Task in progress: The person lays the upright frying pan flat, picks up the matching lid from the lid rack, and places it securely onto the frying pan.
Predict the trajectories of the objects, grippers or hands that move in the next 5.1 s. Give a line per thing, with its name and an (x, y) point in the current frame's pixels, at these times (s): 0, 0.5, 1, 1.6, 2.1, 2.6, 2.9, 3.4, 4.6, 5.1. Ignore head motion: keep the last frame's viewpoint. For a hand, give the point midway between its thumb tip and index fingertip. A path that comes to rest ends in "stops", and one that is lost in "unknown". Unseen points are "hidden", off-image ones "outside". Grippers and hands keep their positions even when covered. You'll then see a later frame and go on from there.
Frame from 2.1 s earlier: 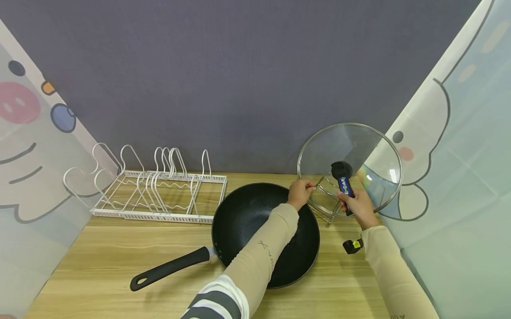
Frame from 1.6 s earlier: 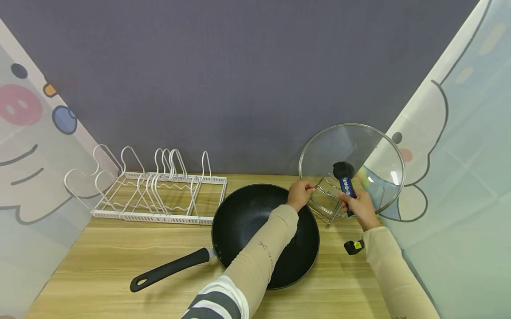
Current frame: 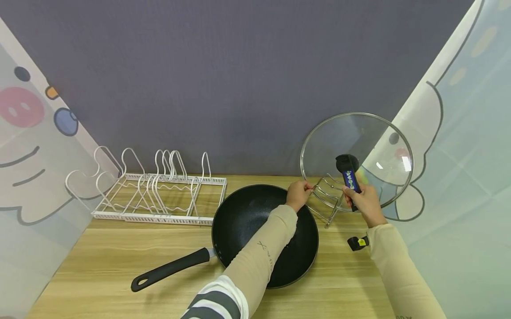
glass pan lid with black and blue handle: (354, 163) (357, 159) (359, 154) (361, 152) (362, 149) (363, 149) (362, 150) (359, 152) (352, 164) (348, 168)
left hand: (315, 191) (315, 192) (315, 192) (314, 193) (313, 193) (310, 191) (307, 189) (302, 185) (288, 179) (283, 181)
right hand: (347, 190) (349, 187) (352, 185) (353, 184) (354, 181) (354, 181) (354, 181) (353, 184) (351, 193) (350, 196)

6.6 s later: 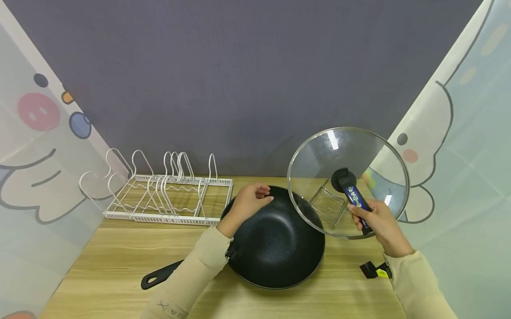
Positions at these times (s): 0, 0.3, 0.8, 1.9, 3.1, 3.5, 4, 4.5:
glass pan lid with black and blue handle: (347, 183) (346, 184) (343, 188) (338, 195) (331, 203) (328, 204) (322, 208) (317, 211)
left hand: (271, 196) (267, 201) (261, 208) (242, 238) (206, 259) (198, 262) (198, 266) (200, 268)
right hand: (353, 213) (353, 215) (351, 218) (349, 226) (346, 232) (347, 236) (341, 237) (337, 237)

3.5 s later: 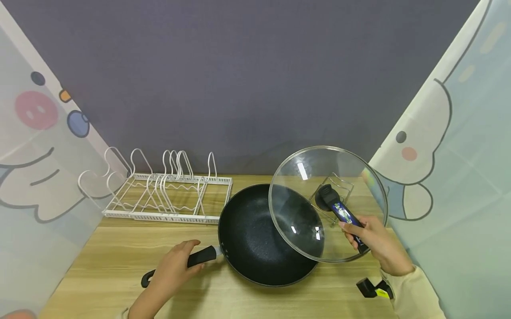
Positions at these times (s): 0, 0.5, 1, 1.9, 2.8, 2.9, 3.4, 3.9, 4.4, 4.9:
glass pan lid with black and blue handle: (327, 203) (322, 206) (317, 209) (301, 218) (291, 224) (291, 224) (285, 227) (282, 228) (279, 230) (276, 230)
right hand: (346, 234) (341, 236) (337, 236) (326, 239) (314, 239) (312, 239) (310, 239) (306, 238) (302, 237) (298, 236)

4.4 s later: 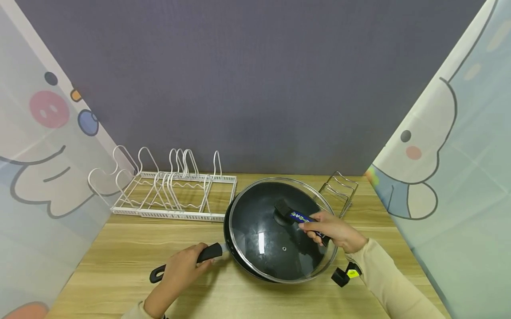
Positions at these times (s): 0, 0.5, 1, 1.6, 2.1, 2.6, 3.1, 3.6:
right hand: (307, 235) (303, 233) (302, 233) (299, 233) (299, 234) stops

